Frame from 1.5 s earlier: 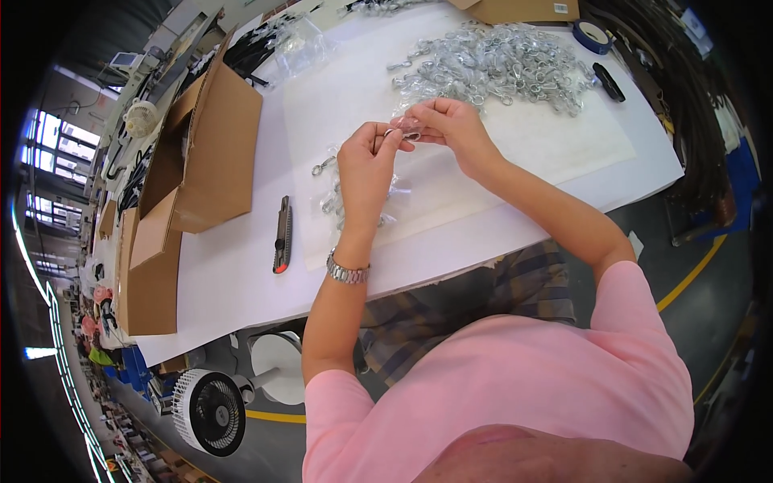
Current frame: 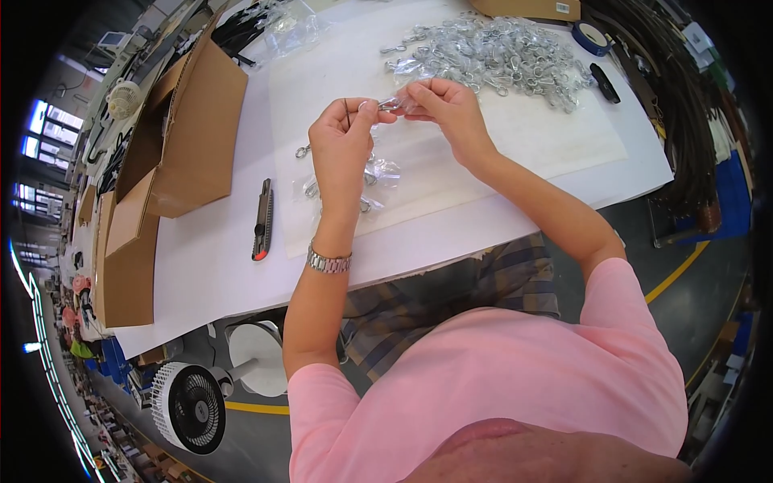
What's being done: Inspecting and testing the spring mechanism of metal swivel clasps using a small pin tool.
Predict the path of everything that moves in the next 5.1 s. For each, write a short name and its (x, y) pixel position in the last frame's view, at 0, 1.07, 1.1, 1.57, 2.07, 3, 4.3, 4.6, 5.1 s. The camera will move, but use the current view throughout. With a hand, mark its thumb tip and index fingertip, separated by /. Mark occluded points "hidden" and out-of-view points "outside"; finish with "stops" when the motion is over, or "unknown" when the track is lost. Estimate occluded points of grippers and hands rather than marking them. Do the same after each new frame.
small pin tool with yellow handle: (347, 111) (358, 119) (360, 119) (366, 117) (354, 117) (349, 162) (337, 93) (332, 108) (346, 117)
metal swivel clasp in clear bag: hidden hidden hidden hidden hidden hidden (362, 140) (363, 131) (395, 137)
left hand: (373, 100)/(378, 107) (382, 103)/(386, 113) (385, 105)/(388, 117) (388, 103)/(395, 119) (384, 108)/(388, 115) (367, 112)/(383, 104) (340, 97)/(353, 99) (345, 101)/(348, 109) (383, 110)/(377, 134)
right hand: (416, 83)/(404, 92) (412, 92)/(399, 89) (412, 91)/(399, 88) (404, 98)/(388, 109) (397, 111)/(391, 133) (401, 117)/(397, 128) (373, 154)/(381, 142) (385, 133)/(388, 128) (389, 126)/(388, 141)

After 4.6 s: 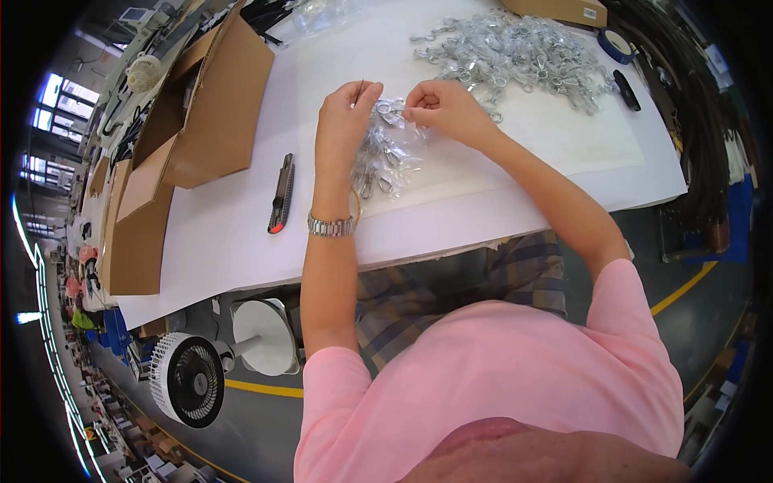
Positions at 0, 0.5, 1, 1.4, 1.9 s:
small pin tool with yellow handle: (361, 88) (375, 97) (389, 108) (406, 106) (396, 106)
metal swivel clasp in clear bag: (390, 114) (422, 122) (429, 119) (425, 91) (427, 99)
left hand: (375, 82)/(377, 90) (412, 93)/(404, 117) (416, 91)/(415, 96) (432, 101)/(435, 110) (425, 105)/(430, 110)
right hand: (412, 118)/(415, 113) (418, 110)/(415, 125) (426, 113)/(424, 125) (434, 73)/(413, 88) (435, 79)/(418, 93)

